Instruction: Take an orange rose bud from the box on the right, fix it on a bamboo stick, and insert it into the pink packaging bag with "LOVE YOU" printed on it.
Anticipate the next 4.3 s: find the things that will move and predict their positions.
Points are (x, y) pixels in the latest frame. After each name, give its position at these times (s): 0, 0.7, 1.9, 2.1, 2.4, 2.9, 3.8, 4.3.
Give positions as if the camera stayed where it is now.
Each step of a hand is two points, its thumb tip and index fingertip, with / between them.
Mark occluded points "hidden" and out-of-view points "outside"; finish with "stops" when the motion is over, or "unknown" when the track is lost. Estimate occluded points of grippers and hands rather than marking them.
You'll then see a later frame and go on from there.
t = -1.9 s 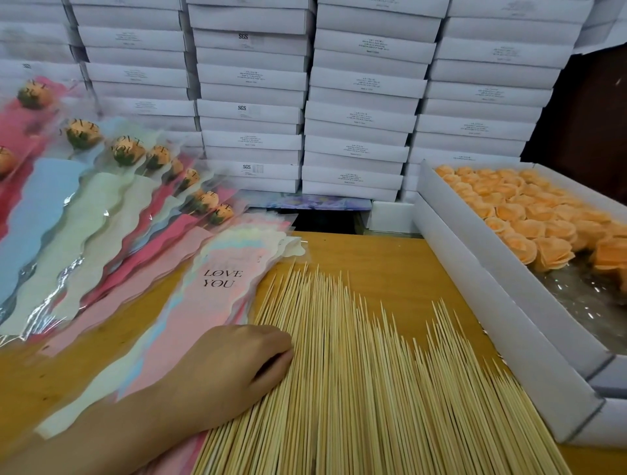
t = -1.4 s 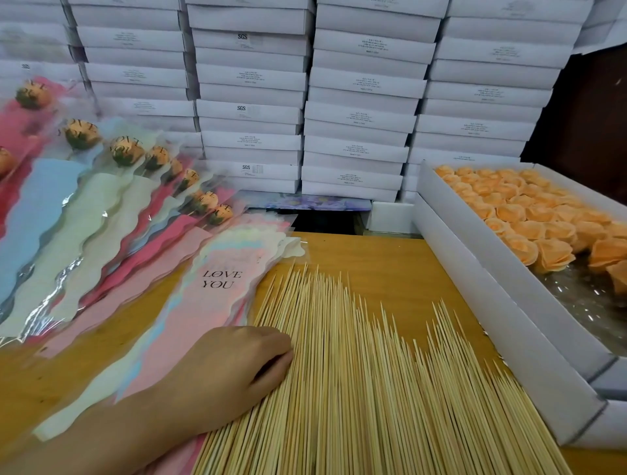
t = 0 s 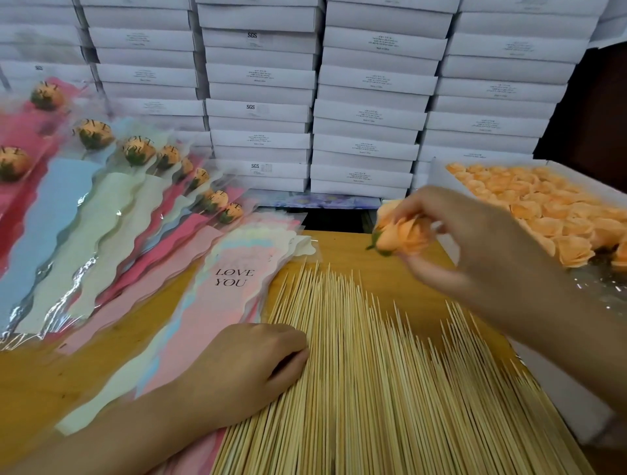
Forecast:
orange rose bud: (400, 231) (333, 308) (282, 286) (282, 286) (282, 286) (284, 287) stops
bamboo stick: hidden hidden hidden hidden hidden hidden (398, 337) (400, 353)
left hand: (310, 353)/(288, 369) (321, 336)/(326, 284) (288, 299)/(291, 273) (287, 300)/(292, 274) (287, 300)/(293, 275) (289, 302)/(297, 277) (290, 302)/(297, 279) (290, 297)/(297, 279)
right hand: (394, 258)/(388, 232) (339, 323)/(319, 298) (357, 323)/(343, 286) (362, 322)/(348, 280) (365, 316)/(357, 274) (338, 336)/(332, 308) (387, 268)/(388, 245) (369, 290)/(365, 250)

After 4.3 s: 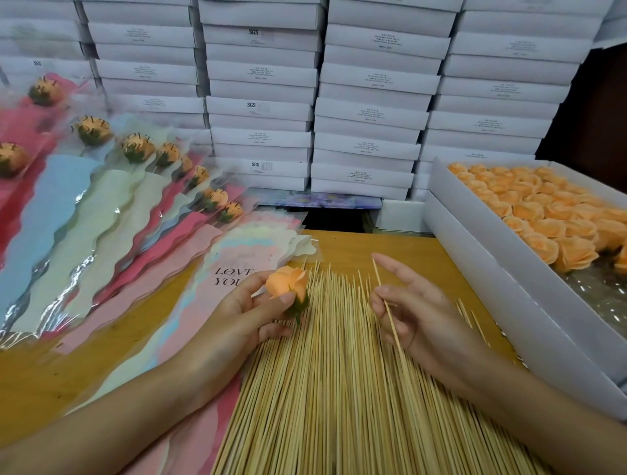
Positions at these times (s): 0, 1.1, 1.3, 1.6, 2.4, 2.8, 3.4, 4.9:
orange rose bud: (288, 288) (287, 288) (288, 290) (290, 293) (253, 246) (226, 210) (345, 162) (352, 174)
bamboo stick: (402, 355) (419, 394) (419, 394) (419, 396) (395, 364) (364, 333) (386, 284) (387, 286)
pink LOVE YOU packaging bag: (196, 319) (196, 319) (196, 319) (196, 319) (196, 319) (196, 319) (196, 319) (176, 345)
left hand: (291, 297)/(298, 279) (291, 304)/(292, 276) (302, 305)/(294, 278) (295, 309)/(295, 279) (271, 261)/(261, 236) (212, 237)/(213, 207) (228, 286)/(204, 256) (208, 276)/(235, 243)
right hand: (370, 290)/(366, 250) (341, 339)/(308, 321) (341, 339)/(311, 320) (342, 340)/(312, 314) (347, 327)/(317, 325) (347, 322)/(331, 325) (382, 280)/(370, 276) (383, 280)/(371, 277)

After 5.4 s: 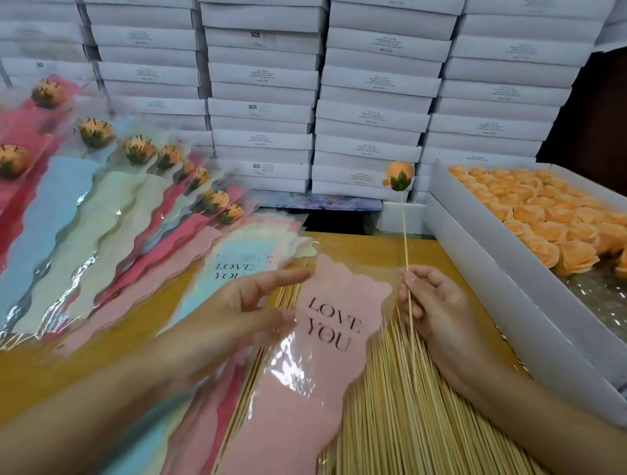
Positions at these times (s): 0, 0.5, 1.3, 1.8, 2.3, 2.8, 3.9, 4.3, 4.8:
orange rose bud: (399, 175) (398, 182) (562, 154) (541, 180) (428, 191) (449, 189) (472, 194) (456, 192) (397, 220)
bamboo stick: (409, 289) (408, 294) (433, 251) (414, 261) (359, 309) (359, 306) (371, 296) (364, 298) (316, 338)
pink LOVE YOU packaging bag: (304, 377) (288, 395) (286, 418) (290, 418) (289, 417) (292, 399) (302, 400) (302, 400) (299, 396)
left hand: (301, 324)/(314, 276) (298, 313)/(288, 305) (302, 316)/(296, 309) (297, 311)/(296, 315) (298, 309)/(296, 313) (295, 315)/(302, 276) (316, 367)/(317, 365) (315, 364)/(315, 363) (309, 355)/(313, 349)
right hand: (402, 273)/(394, 269) (403, 274)/(393, 268) (421, 254)/(421, 242) (406, 260)/(399, 252) (362, 292)/(351, 295) (367, 286)/(357, 280) (417, 248)/(439, 211) (417, 250)/(417, 216) (384, 274)/(356, 265)

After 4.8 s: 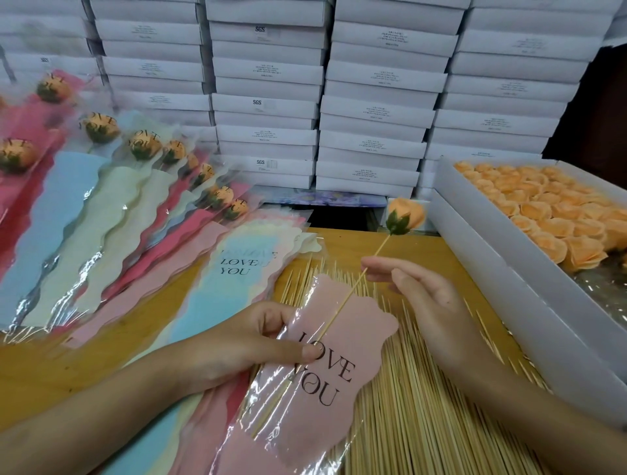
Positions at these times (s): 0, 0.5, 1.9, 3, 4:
orange rose bud: (405, 215) (401, 228) (384, 267) (358, 293) (322, 348)
bamboo stick: (323, 333) (318, 334) (303, 355) (294, 361) (274, 391)
pink LOVE YOU packaging bag: (306, 390) (299, 391) (280, 394) (275, 396) (266, 402)
left hand: (317, 349)/(319, 344) (320, 345)/(328, 333) (318, 342)/(324, 341) (311, 301)/(327, 308) (309, 313)/(330, 334)
right hand: (391, 269)/(362, 260) (399, 266)/(391, 274) (395, 271)/(386, 270) (376, 292)/(383, 299) (375, 284)/(361, 305)

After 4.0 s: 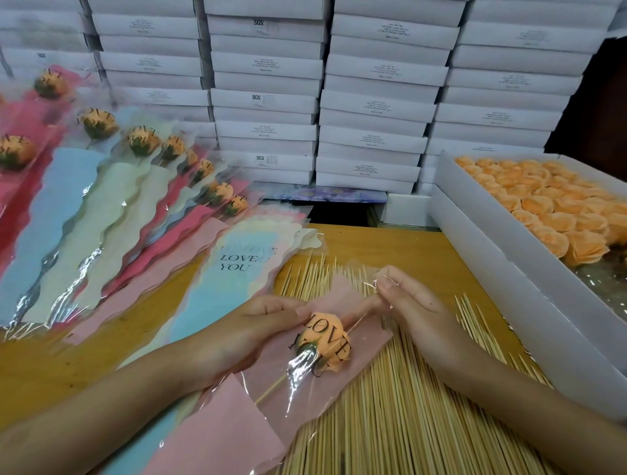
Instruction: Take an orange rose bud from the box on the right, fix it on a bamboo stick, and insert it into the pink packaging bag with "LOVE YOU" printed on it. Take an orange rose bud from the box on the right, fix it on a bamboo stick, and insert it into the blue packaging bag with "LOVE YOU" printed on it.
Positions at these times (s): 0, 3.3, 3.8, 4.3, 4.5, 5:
orange rose bud: (322, 343) hidden (17, 62) stops
pink LOVE YOU packaging bag: (266, 397) hidden (17, 86) stops

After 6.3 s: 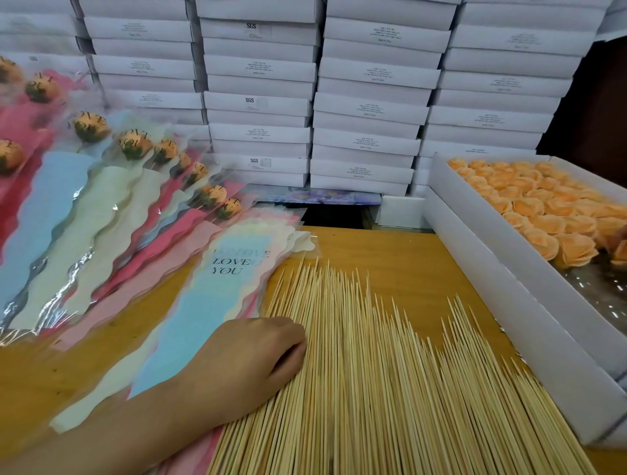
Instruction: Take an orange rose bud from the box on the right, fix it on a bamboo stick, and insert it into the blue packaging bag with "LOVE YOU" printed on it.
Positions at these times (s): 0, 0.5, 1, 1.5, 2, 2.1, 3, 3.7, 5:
orange rose bud: hidden hidden hidden (480, 159) (351, 292) (350, 293) (278, 278) stops

